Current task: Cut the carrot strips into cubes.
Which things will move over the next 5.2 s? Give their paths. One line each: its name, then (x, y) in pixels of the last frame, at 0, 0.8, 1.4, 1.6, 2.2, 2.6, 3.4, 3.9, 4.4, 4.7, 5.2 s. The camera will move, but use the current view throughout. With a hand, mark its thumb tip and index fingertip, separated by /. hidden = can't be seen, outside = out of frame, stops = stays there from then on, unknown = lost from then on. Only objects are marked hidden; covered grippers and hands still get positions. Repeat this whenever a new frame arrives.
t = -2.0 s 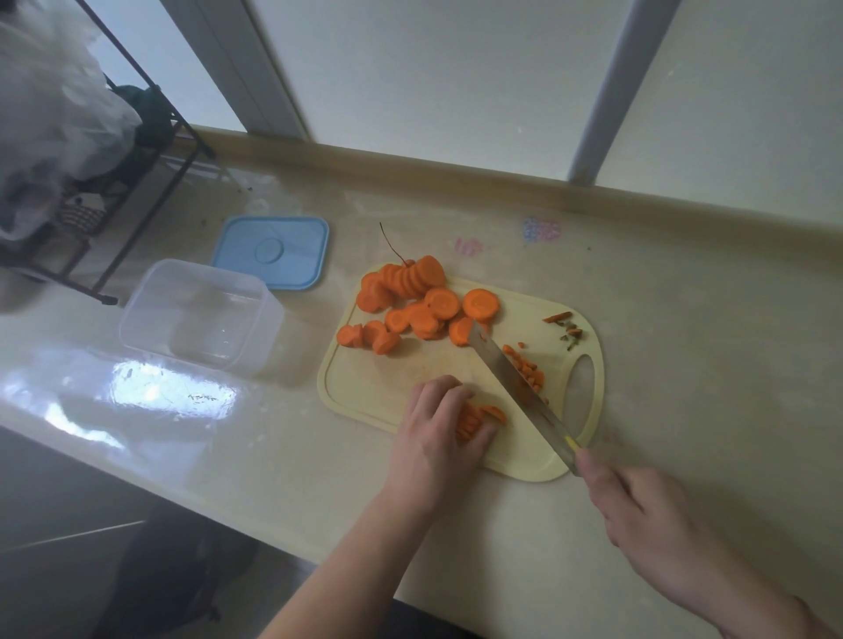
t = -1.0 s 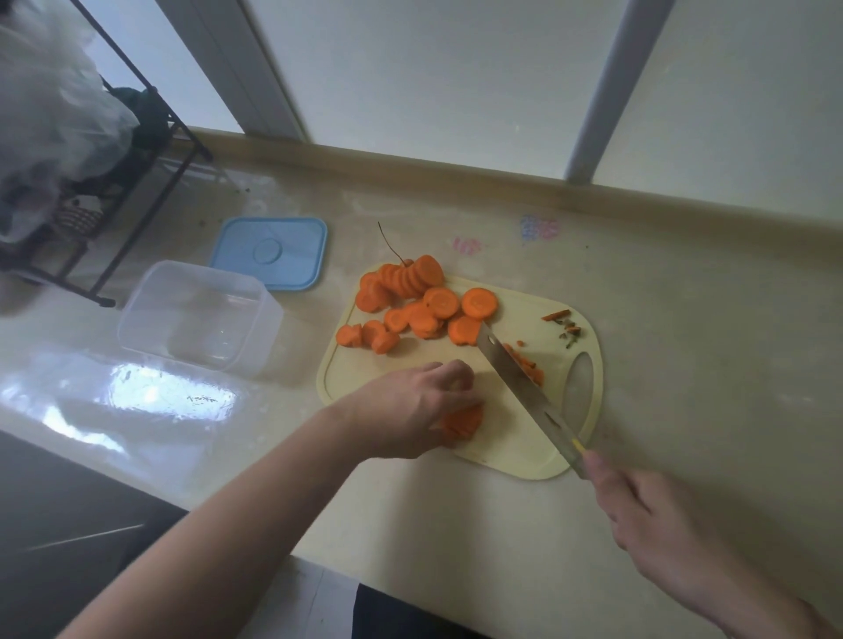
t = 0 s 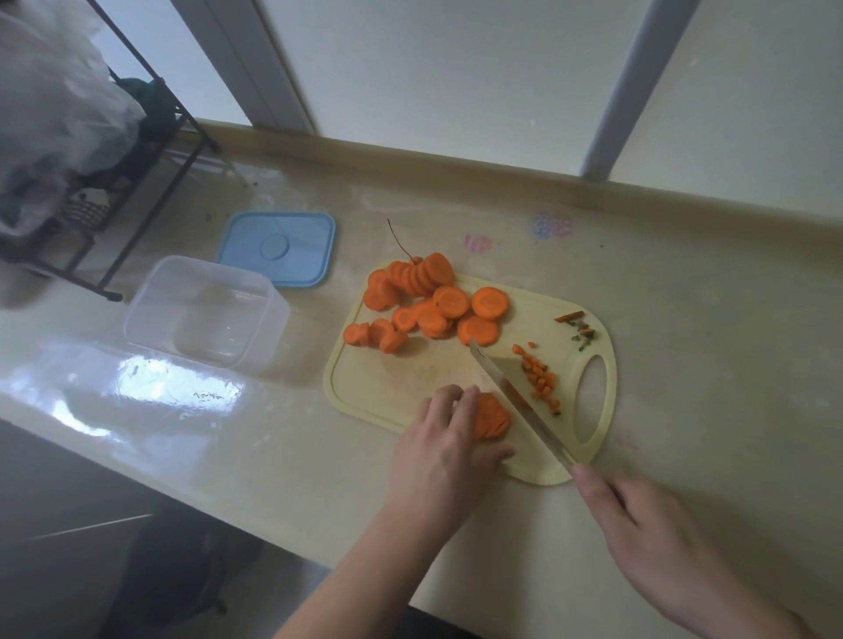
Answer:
steel cleaver with black handle: (523, 408) (527, 430) (515, 404) (512, 424) (498, 403) (500, 422) (504, 402) (504, 436) (479, 409) (497, 410) (494, 436)
bunch of carrot strips: (489, 418) (495, 411) (490, 410) (490, 416) (491, 416) (496, 414) (485, 411) (497, 404) stops
left hand: (508, 443)/(475, 393) (492, 430)/(499, 418) (493, 435)/(495, 419) (488, 434)/(493, 423) (492, 436)/(495, 423) (486, 437)/(489, 423) (492, 434)/(492, 426) (472, 439)/(485, 426) (478, 443)/(487, 425) (471, 449)/(482, 431) (469, 444)/(478, 429)
right hand: (583, 469)/(615, 517) (610, 498)/(630, 526) (573, 460)/(593, 508) (582, 489)/(597, 523) (555, 448)/(596, 501) (572, 480)/(594, 519) (562, 456)/(605, 508) (577, 500)/(618, 536) (535, 452)/(574, 511) (559, 463)/(608, 519) (563, 497)/(601, 533)

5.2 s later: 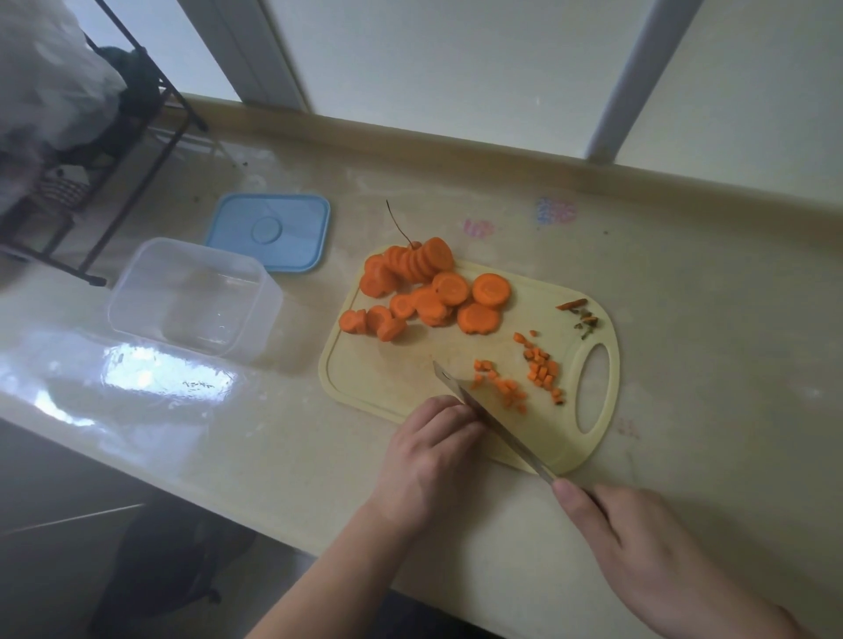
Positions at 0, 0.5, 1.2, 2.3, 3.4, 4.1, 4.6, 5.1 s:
steel cleaver with black handle: (497, 426) (481, 398) (470, 423) (556, 429) (509, 417) (514, 406) (546, 391) (519, 416)
bunch of carrot strips: (499, 393) (502, 387) (498, 392) (539, 369) (536, 363) stops
stack of round carrot slices: (491, 290) (491, 290) (491, 290) (491, 290) (497, 287) (417, 343) (460, 394) (487, 409)
left hand: (469, 434)/(479, 418) (467, 432)/(479, 419) (436, 417)/(426, 425) (523, 421)/(502, 425) (505, 287)/(511, 254) (429, 361)/(424, 311) (477, 410)/(471, 370) (496, 418)/(493, 409)
right hand: (569, 488)/(605, 523) (540, 439)/(587, 493) (532, 471)/(579, 511) (597, 489)/(594, 461) (588, 500)/(575, 448) (559, 444)/(600, 520) (591, 436)/(623, 507) (596, 484)/(609, 519)

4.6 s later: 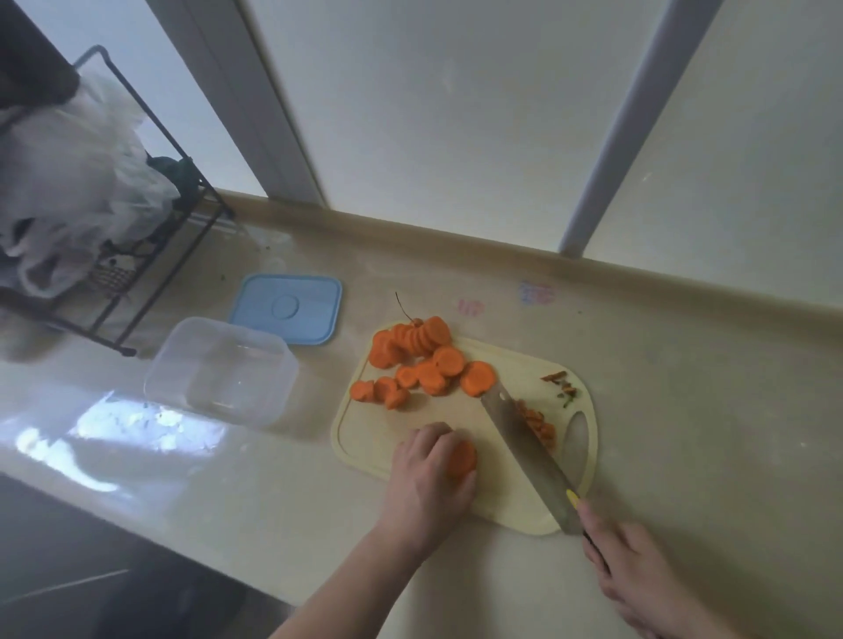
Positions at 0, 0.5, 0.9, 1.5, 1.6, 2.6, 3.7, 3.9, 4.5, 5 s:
steel cleaver with black handle: (533, 457) (511, 480) (513, 491) (496, 463) (499, 459) (484, 455) (488, 460) (486, 461) (483, 481) (471, 469)
stack of round carrot slices: (458, 458) (482, 472) (483, 470) (478, 473) (478, 474) (480, 479) (479, 482) (479, 483) (481, 476) (470, 480)
left hand: (474, 473)/(468, 437) (491, 481)/(488, 472) (490, 481)/(486, 469) (484, 484)/(478, 468) (483, 484)/(477, 469) (484, 483)/(479, 472) (482, 486)/(475, 476) (481, 489)/(473, 477) (476, 490)/(479, 481) (473, 492)/(472, 484)
right hand: (572, 500)/(604, 565) (577, 543)/(594, 576) (580, 557)/(603, 586) (549, 503)/(593, 557) (553, 510)/(597, 561) (536, 493)/(575, 547) (542, 500)/(582, 551) (543, 508)/(587, 557) (547, 532)/(580, 569) (529, 520)/(564, 552)

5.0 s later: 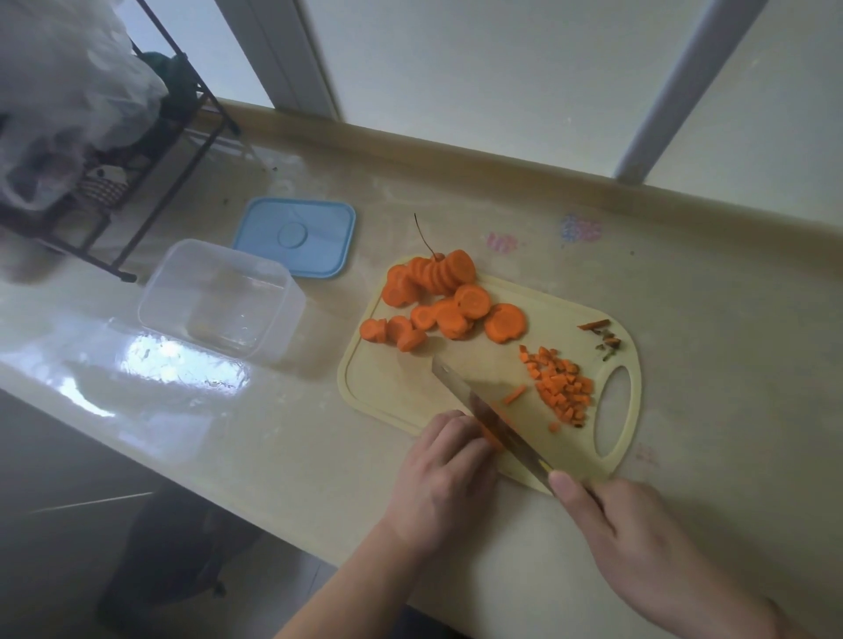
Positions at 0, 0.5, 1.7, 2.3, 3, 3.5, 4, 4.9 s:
steel cleaver with black handle: (493, 422) (479, 416) (463, 413) (497, 485) (493, 500) (524, 495) (536, 499) (551, 506)
left hand: (491, 447)/(491, 438) (490, 447)/(490, 439) (485, 453)/(487, 439) (453, 448)/(454, 445) (487, 419)/(499, 418) (507, 399)/(510, 394) (499, 386)/(516, 378) (467, 376)/(487, 364)
right hand: (560, 483)/(594, 519) (537, 469)/(577, 519) (521, 465)/(567, 518) (528, 529)/(569, 549) (566, 579)/(578, 548) (648, 613)/(615, 549) (664, 604)/(614, 531) (613, 566)/(659, 578)

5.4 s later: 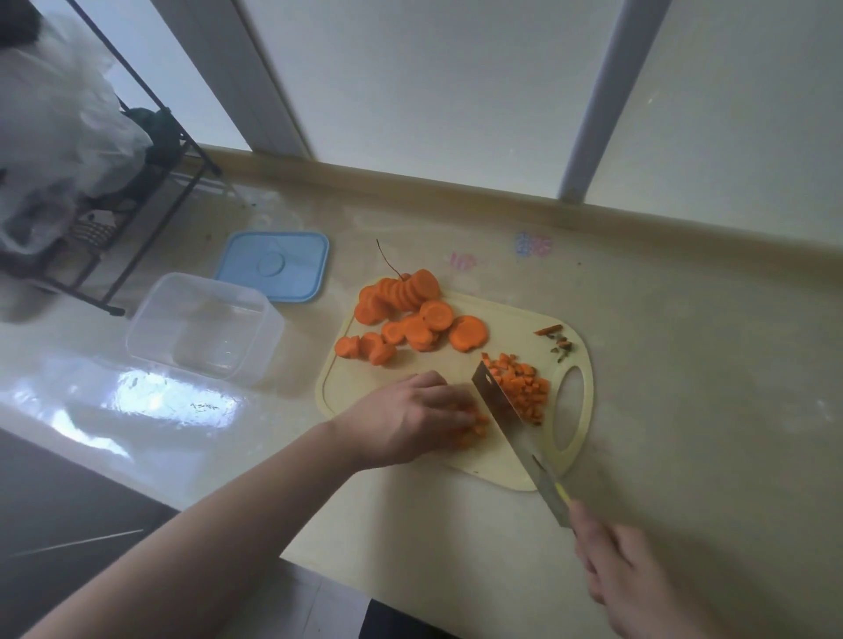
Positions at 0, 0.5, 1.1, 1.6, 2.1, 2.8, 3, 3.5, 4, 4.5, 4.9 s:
steel cleaver with black handle: (523, 444) (497, 426) (490, 423) (501, 424) (496, 405) (500, 438) (496, 434) (485, 413) (490, 433) (498, 407) (485, 430)
left hand: (467, 431)/(474, 412) (472, 454)/(465, 413) (470, 455)/(457, 407) (479, 449)/(468, 416) (480, 439)/(460, 412) (475, 427)/(472, 417) (475, 429)/(474, 416) (471, 431)/(465, 424) (471, 430)/(469, 422) (469, 432)/(466, 424) (465, 436)/(467, 426)
right hand: (574, 501)/(580, 571) (541, 482)/(558, 547) (533, 482)/(551, 546) (548, 486)/(571, 547) (542, 469)/(564, 526) (550, 493)/(559, 547) (537, 479)/(559, 535) (531, 456)/(557, 516) (545, 487)/(556, 534) (542, 458)/(573, 524) (549, 481)/(552, 509)

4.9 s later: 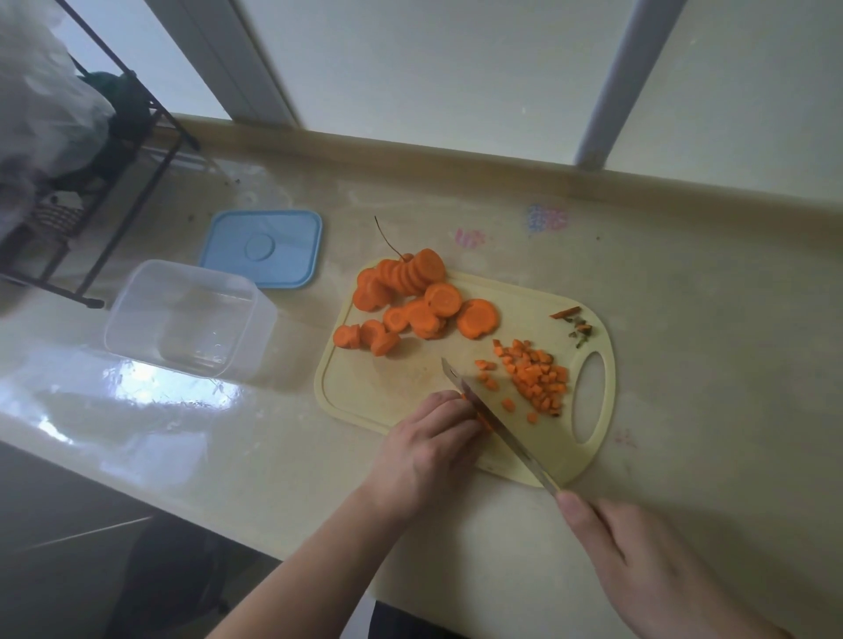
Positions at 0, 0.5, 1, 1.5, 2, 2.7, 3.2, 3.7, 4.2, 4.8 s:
steel cleaver with black handle: (502, 428) (473, 399) (506, 411) (495, 437) (498, 402) (483, 437) (455, 404) (485, 410) (520, 406) (511, 422)
stack of round carrot slices: (479, 414) (480, 402) (476, 414) (471, 419) (466, 414) (488, 407) (489, 405) (501, 399) (536, 379) (512, 373)
left hand: (476, 430)/(479, 420) (479, 429)/(479, 417) (473, 435)/(473, 422) (465, 435)/(472, 421) (472, 430)/(472, 424) (456, 444)/(464, 426) (467, 440)/(468, 424) (446, 427)/(441, 435) (405, 448)/(411, 446) (456, 425)/(464, 415)
right hand: (577, 488)/(577, 513) (536, 457)/(546, 501) (574, 478)/(579, 515) (574, 502)/(584, 540) (548, 452)/(586, 512) (572, 507)/(581, 540) (517, 460)/(536, 509) (553, 471)/(570, 518) (570, 438)/(605, 508) (546, 484)/(581, 489)

